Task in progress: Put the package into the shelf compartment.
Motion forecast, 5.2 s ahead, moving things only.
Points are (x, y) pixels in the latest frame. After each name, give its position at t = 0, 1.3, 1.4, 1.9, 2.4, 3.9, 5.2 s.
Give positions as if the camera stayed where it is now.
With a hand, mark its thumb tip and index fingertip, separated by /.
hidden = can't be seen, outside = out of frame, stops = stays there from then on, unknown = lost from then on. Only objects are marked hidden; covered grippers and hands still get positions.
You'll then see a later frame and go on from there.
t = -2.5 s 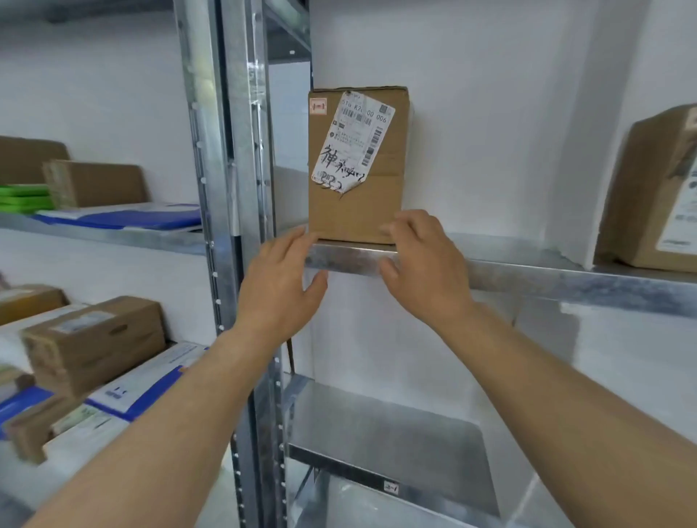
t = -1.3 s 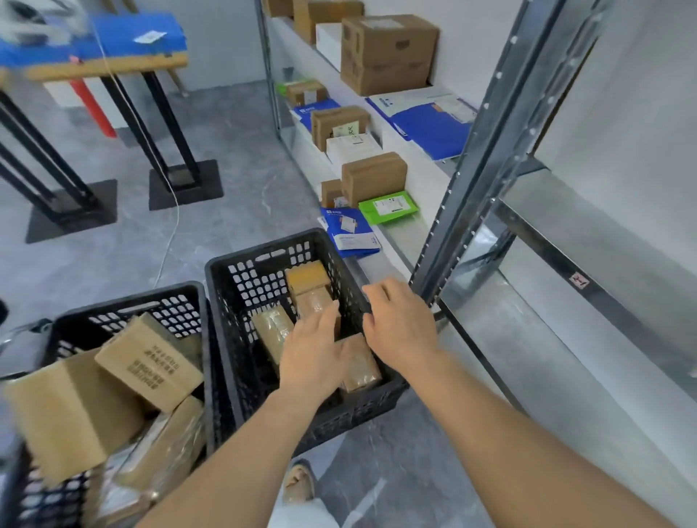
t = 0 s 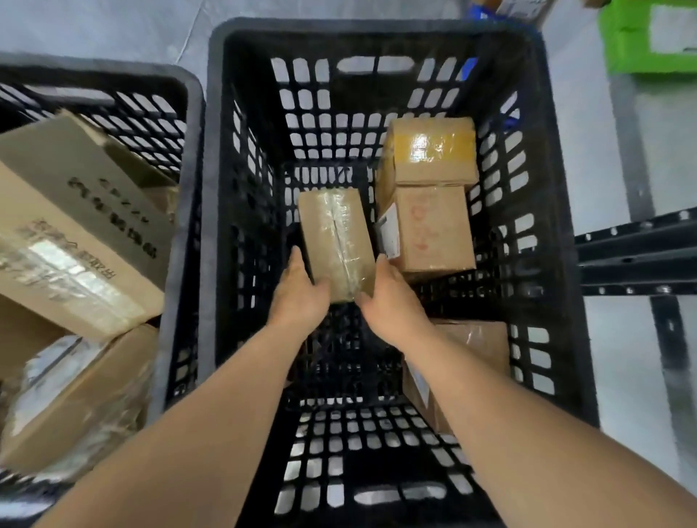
taped cardboard box labeled 2-2: (337, 244) (479, 157) (474, 186) (479, 182) (458, 196) (447, 182) (412, 202)
left hand: (323, 272)/(290, 241) (419, 182)/(395, 152) (426, 156)/(402, 147) (394, 178)/(377, 174) (463, 165)/(393, 193) (421, 192)/(413, 158) (352, 187)/(342, 141)
right hand: (357, 289)/(376, 255) (520, 205)/(522, 127) (512, 213)/(513, 149) (543, 191)/(543, 171) (481, 252)/(485, 206) (477, 246)/(472, 211) (433, 229)/(448, 204)

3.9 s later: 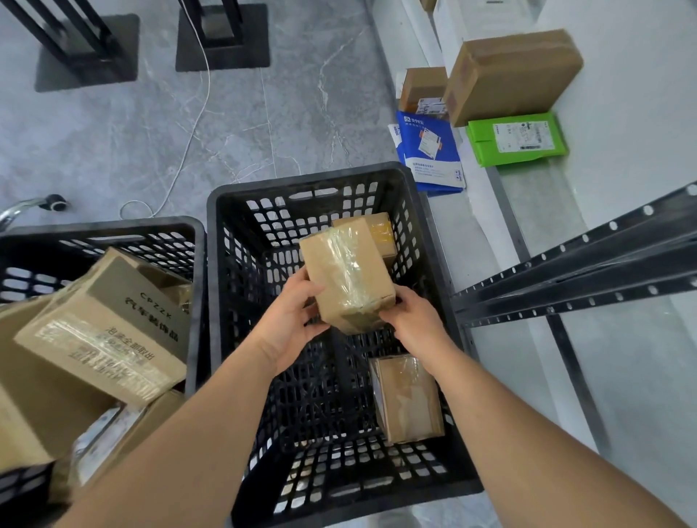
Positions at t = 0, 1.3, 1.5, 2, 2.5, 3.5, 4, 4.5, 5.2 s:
taped cardboard box labeled 2-2: (347, 275) (338, 284) (330, 287) (330, 309) hidden hidden hidden hidden hidden
left hand: (324, 289)/(328, 263) (301, 279)/(292, 252) (291, 289)/(301, 263) (315, 359)/(288, 257) (254, 411)/(216, 203) unknown
right hand: (381, 306)/(380, 282) (354, 299)/(368, 278) (353, 304)/(374, 271) (376, 329)/(392, 255) (426, 412)/(447, 215) unknown

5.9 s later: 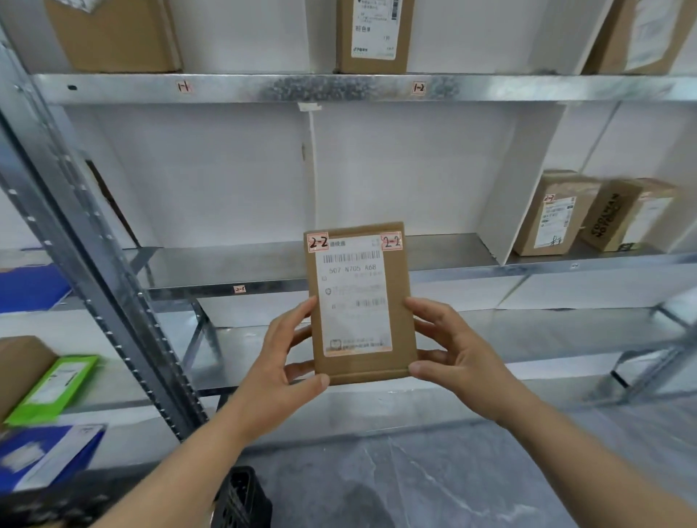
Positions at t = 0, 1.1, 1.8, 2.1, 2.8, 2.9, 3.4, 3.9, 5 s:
taped cardboard box labeled 2-2: (360, 304) (363, 241) (355, 229) (354, 229) (363, 226) (363, 226) (363, 226) hidden hidden
left hand: (331, 375)/(316, 301) (352, 276)/(353, 231) (341, 266)/(344, 225) (339, 266)/(342, 225) (337, 341)/(333, 336) (321, 370)/(315, 369) (219, 461)/(200, 447) outside outside
right hand: (408, 364)/(403, 303) (392, 267)/(388, 246) (383, 256)/(376, 239) (384, 256)/(377, 242) (363, 348)/(360, 334) (348, 370)/(345, 356) (245, 451)/(241, 436) (185, 508)/(170, 496) outside

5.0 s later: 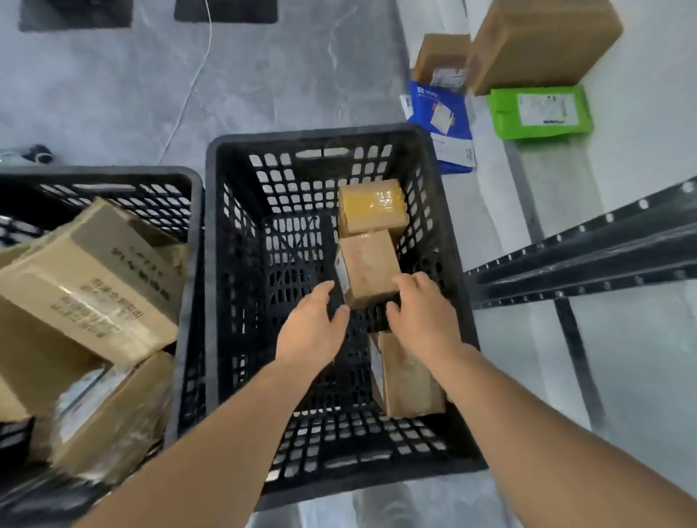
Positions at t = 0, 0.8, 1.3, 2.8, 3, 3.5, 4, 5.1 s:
red-printed cardboard box labeled 1-2: (367, 267) (329, 274) (317, 298) (319, 299) (318, 292) (307, 249) (278, 179) hidden
left hand: (343, 298)/(328, 272) (307, 258)/(311, 252) (301, 292)/(286, 291) (311, 328)/(280, 290) (313, 323)/(282, 283) (295, 307)/(258, 238) (204, 346)/(124, 149) unknown
right hand: (392, 296)/(395, 276) (336, 277)/(361, 243) (339, 257)/(356, 277) (347, 324)/(343, 276) (343, 319)/(338, 267) (348, 301)/(343, 220) (353, 335)/(383, 87) unknown

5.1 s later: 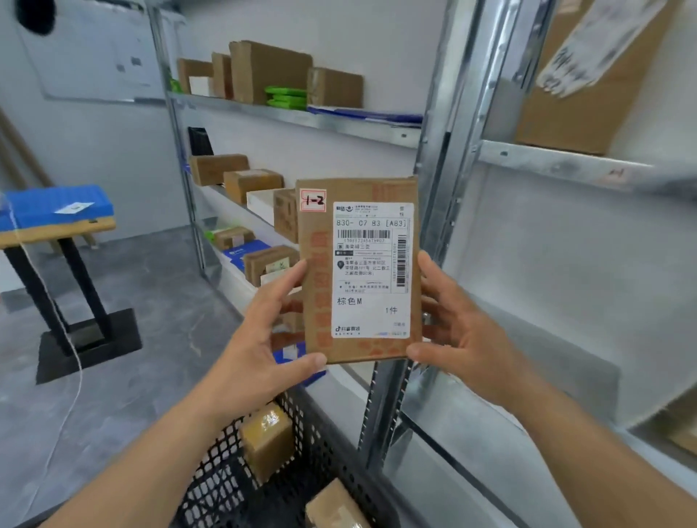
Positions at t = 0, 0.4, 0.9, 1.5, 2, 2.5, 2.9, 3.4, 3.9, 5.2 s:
red-printed cardboard box labeled 1-2: (358, 270) (550, 261) outside outside hidden hidden hidden hidden outside hidden
left hand: (326, 360)/(307, 260) (497, 369)/(486, 245) outside outside unknown
right hand: (405, 351)/(414, 251) (586, 367)/(639, 245) outside unknown

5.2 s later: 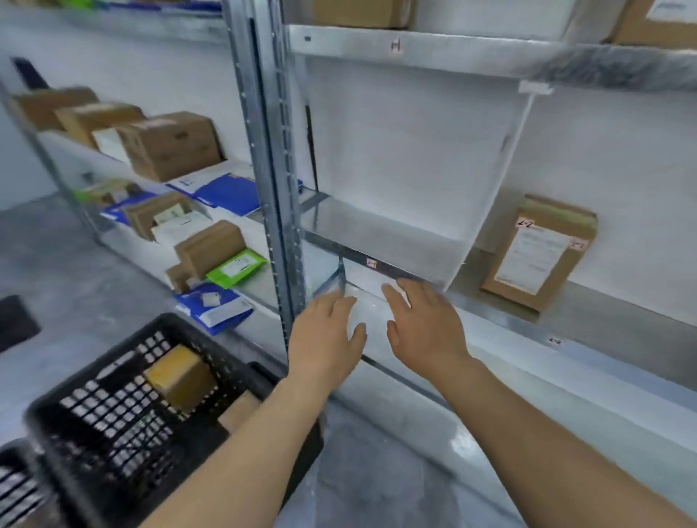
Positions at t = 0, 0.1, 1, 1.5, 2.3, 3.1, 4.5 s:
leaf-printed cardboard box labeled 1-1: (240, 412) (240, 412) (240, 412) (240, 412) (206, 437) (193, 452) (192, 459)
left hand: (362, 327)/(350, 303) (330, 336)/(315, 301) (200, 401)/(173, 389) (210, 432)/(187, 433) (199, 439)/(191, 438) (173, 467)/(176, 493) (187, 485)/(171, 481)
right hand: (401, 345)/(395, 305) (364, 357)/(360, 311) (228, 363)/(230, 358) (237, 397)/(229, 385) (209, 429)/(208, 399) (187, 431)/(198, 415) (226, 446)/(215, 449)

